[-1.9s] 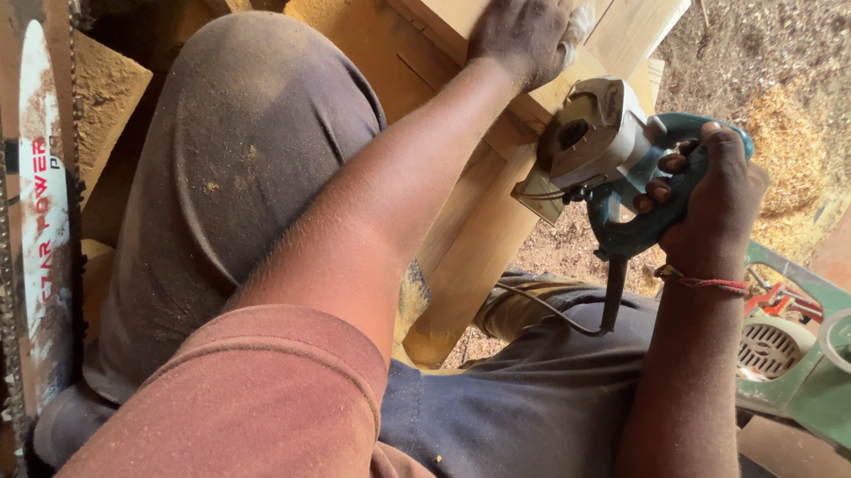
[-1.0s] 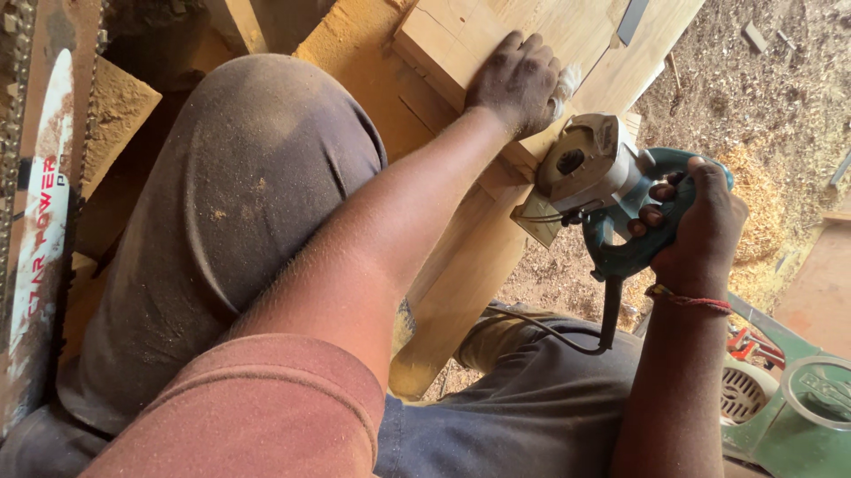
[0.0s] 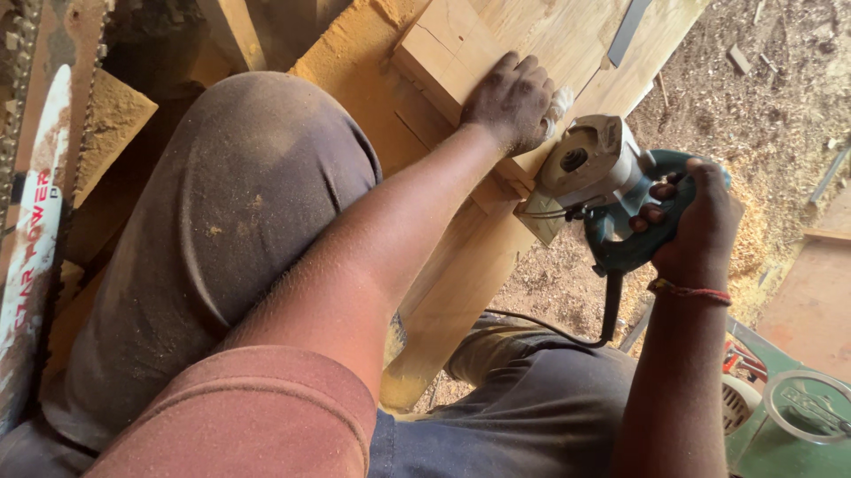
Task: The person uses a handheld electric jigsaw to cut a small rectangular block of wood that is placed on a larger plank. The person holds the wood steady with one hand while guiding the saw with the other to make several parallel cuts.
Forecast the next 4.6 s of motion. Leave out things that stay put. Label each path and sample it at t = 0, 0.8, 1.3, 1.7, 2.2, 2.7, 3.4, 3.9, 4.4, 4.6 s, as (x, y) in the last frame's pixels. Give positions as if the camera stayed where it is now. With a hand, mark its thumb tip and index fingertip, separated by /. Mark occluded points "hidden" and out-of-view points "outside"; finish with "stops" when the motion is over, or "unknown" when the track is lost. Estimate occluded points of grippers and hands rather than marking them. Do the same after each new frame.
teal and silver handheld electric saw: (612, 189) (603, 202) (605, 196) (607, 194) (614, 193) (616, 183) (642, 197) (607, 205) (716, 114) (732, 193)
small rectangular wooden block with cuts: (495, 88) (489, 91) (488, 91) (487, 91) (491, 93) (489, 90) (483, 84) (484, 85) (484, 109) (493, 72)
left hand: (554, 106)/(533, 99) (551, 107)/(529, 104) (549, 104)/(525, 105) (551, 105)/(525, 105) (553, 108)/(526, 108) (551, 110)/(526, 109) (530, 67)/(516, 74) (525, 68)/(510, 70) (527, 99)/(525, 68) (513, 106)/(525, 61)
right hand: (698, 165)/(678, 175) (684, 178)/(665, 190) (688, 170)/(665, 183) (691, 169)/(668, 180) (697, 168)/(677, 178) (699, 158)/(679, 169) (733, 185)/(707, 184) (678, 178)/(655, 182) (838, 110)/(790, 126) (826, 220)/(788, 215)

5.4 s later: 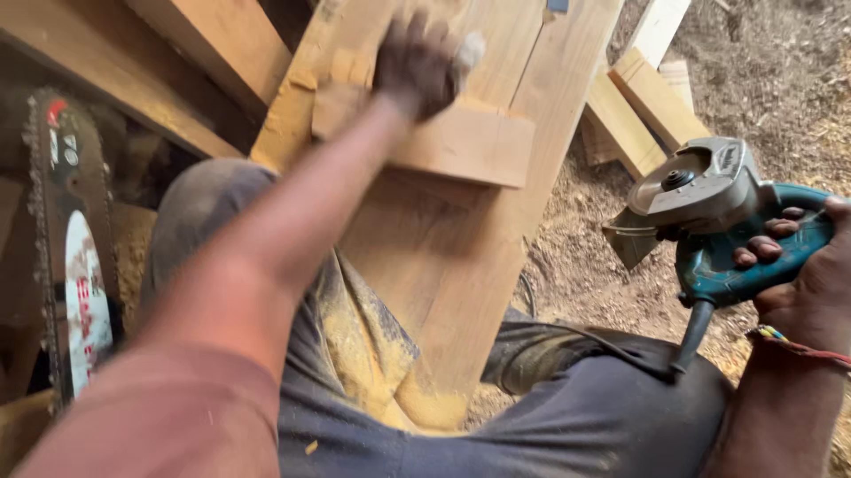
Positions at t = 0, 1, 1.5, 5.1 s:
teal and silver handheld electric saw: (725, 215) (696, 219) (689, 226) (509, 188)
small rectangular wooden block with cuts: (425, 137) (444, 141) (415, 114) hidden
left hand: (459, 65)/(442, 62) (470, 160)/(467, 103) (455, 82)/(435, 92) unknown
right hand: (834, 203)/(800, 218) (806, 211)/(771, 226) (791, 237)/(766, 236) (567, 144)/(558, 161)

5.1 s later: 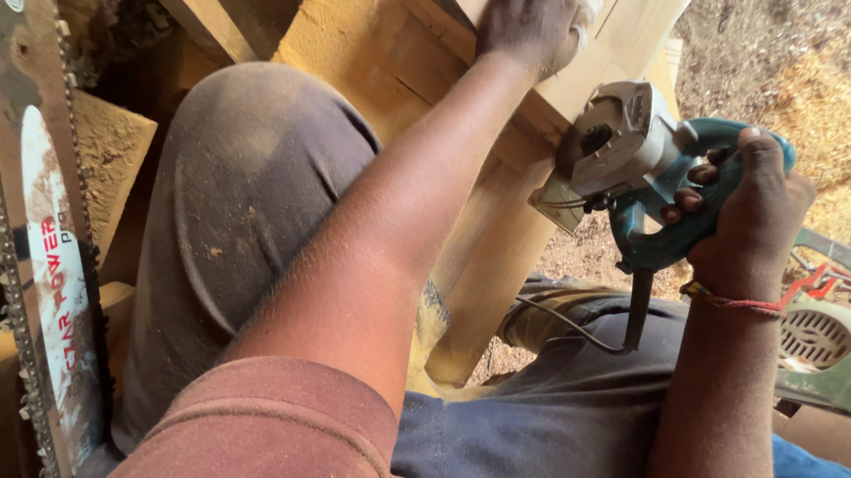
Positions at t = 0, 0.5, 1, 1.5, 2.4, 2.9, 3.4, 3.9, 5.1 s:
teal and silver handheld electric saw: (645, 167) (666, 153) (677, 134) (693, 92) (673, 172) (762, 38) (651, 209) (647, 183) (681, 126)
small rectangular wooden block with cuts: hidden (526, 34) (526, 31) (518, 35) (515, 41) (529, 43) (521, 52) (520, 52) (529, 35)
right hand: (752, 134)/(724, 149) (782, 111)/(750, 129) (790, 91)/(761, 102) (823, 48)/(787, 64) (766, 138)/(728, 146) outside/(844, 15) (752, 170)/(719, 178) (737, 152)/(713, 164) (785, 81)/(757, 91)

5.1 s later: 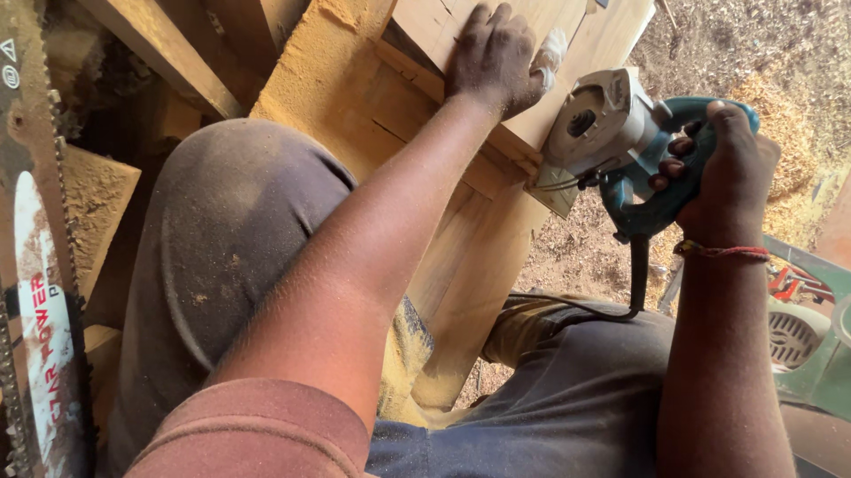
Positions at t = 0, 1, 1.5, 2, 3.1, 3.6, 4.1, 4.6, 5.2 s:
teal and silver handheld electric saw: (632, 149) (679, 143) (669, 212) (651, 236) (543, 152) (529, 139) (527, 132) (535, 125) (537, 117)
small rectangular wooden block with cuts: (489, 66) (446, 59) outside (422, 27) (406, 30) (408, 36) stops
left hand: (543, 52)/(516, 54) (433, 133)/(483, 101) (441, 96)/(458, 37) (433, 21)/outside (453, 28)/(436, 1) (455, 15)/outside unknown
right hand: (718, 108)/(696, 117) (768, 171)/(747, 165) (732, 224)/(721, 224) (712, 240)/(708, 231) (625, 102)/(597, 116) (623, 92)/(573, 110) (611, 79)/(582, 106) (619, 73)/(588, 97) (624, 58)/(596, 87)

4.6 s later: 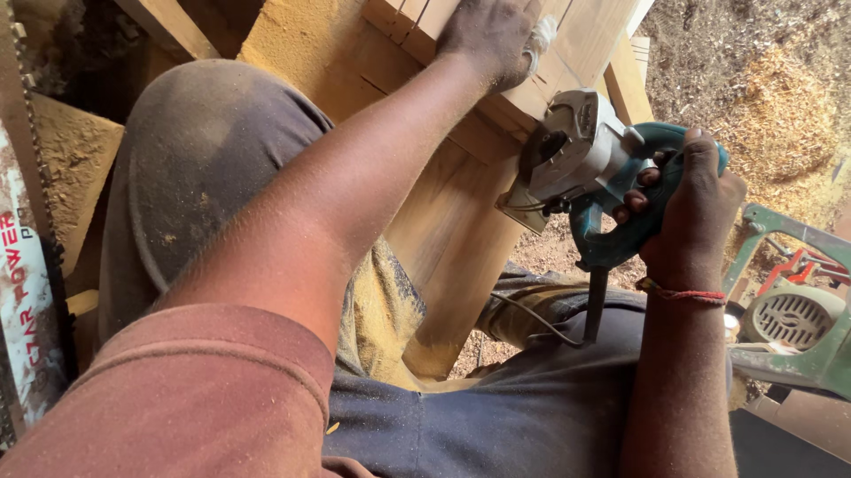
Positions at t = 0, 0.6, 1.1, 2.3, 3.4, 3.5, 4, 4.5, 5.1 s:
teal and silver handheld electric saw: (601, 170) (603, 160) (613, 145) (636, 121) (612, 171) (628, 146) (722, 95) (677, 206) (666, 191)
small rectangular wooden block with cuts: (476, 50) (478, 53) (479, 55) (480, 37) (462, 44) (467, 45) (445, 24) (466, 13) (460, 54)
left hand: (533, 35)/(520, 13) (541, 38)/(520, 22) (543, 35)/(518, 24) (541, 45)/(525, 19) (522, 45)/(507, 30) (521, 48)/(509, 33) (511, 28)/(501, 8) (489, 51)/outside (483, 73)/(485, 26)
right hand: (699, 132)/(661, 150) (706, 115)/(670, 139) (717, 100)/(682, 126) (747, 72)/(710, 95) (708, 132)/(676, 147) (721, 104)/(686, 119) (837, 102)/(786, 117) (758, 213)/(737, 216) (742, 217)/(722, 213)

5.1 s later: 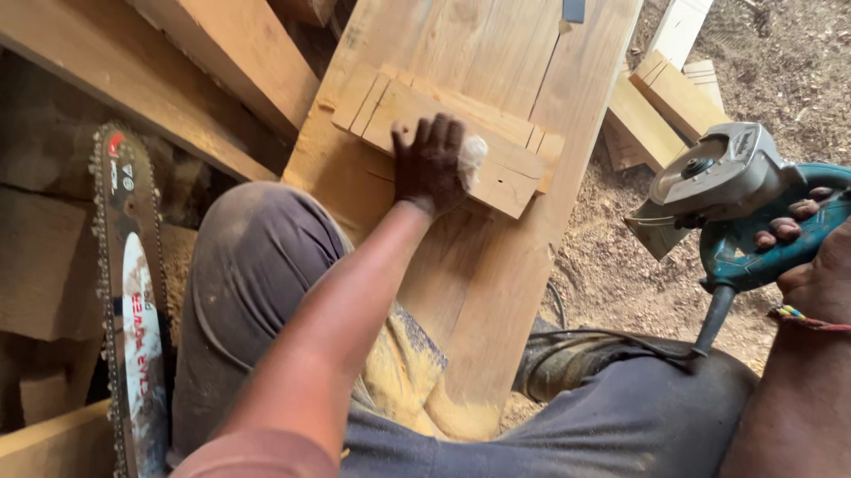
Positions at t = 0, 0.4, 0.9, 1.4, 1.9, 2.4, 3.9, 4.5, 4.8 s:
teal and silver handheld electric saw: (734, 199) (706, 198) (591, 205) (550, 204) (548, 197) (549, 187) (595, 129) (644, 51) (586, 185)
small rectangular wooden block with cuts: (445, 146) (441, 118) (455, 123) (456, 120) (458, 118) (461, 118) (466, 99) (455, 118) (463, 103)
left hand: (469, 153)/(459, 120) (480, 126)/(471, 93) (491, 104)/(484, 88) (499, 101)/(492, 84) (503, 93)/(494, 74) (504, 94)/(494, 79) (515, 88)/(500, 85) (503, 86)/(497, 82) (506, 82)/(499, 81)
right hand: (848, 206)/(819, 208) (824, 191)/(787, 199) (662, 160)/(646, 180) (610, 158)/(597, 171) (609, 146)/(595, 163) (609, 139)/(598, 158) (661, 54)/(647, 77) outside (661, 126)/(652, 140)

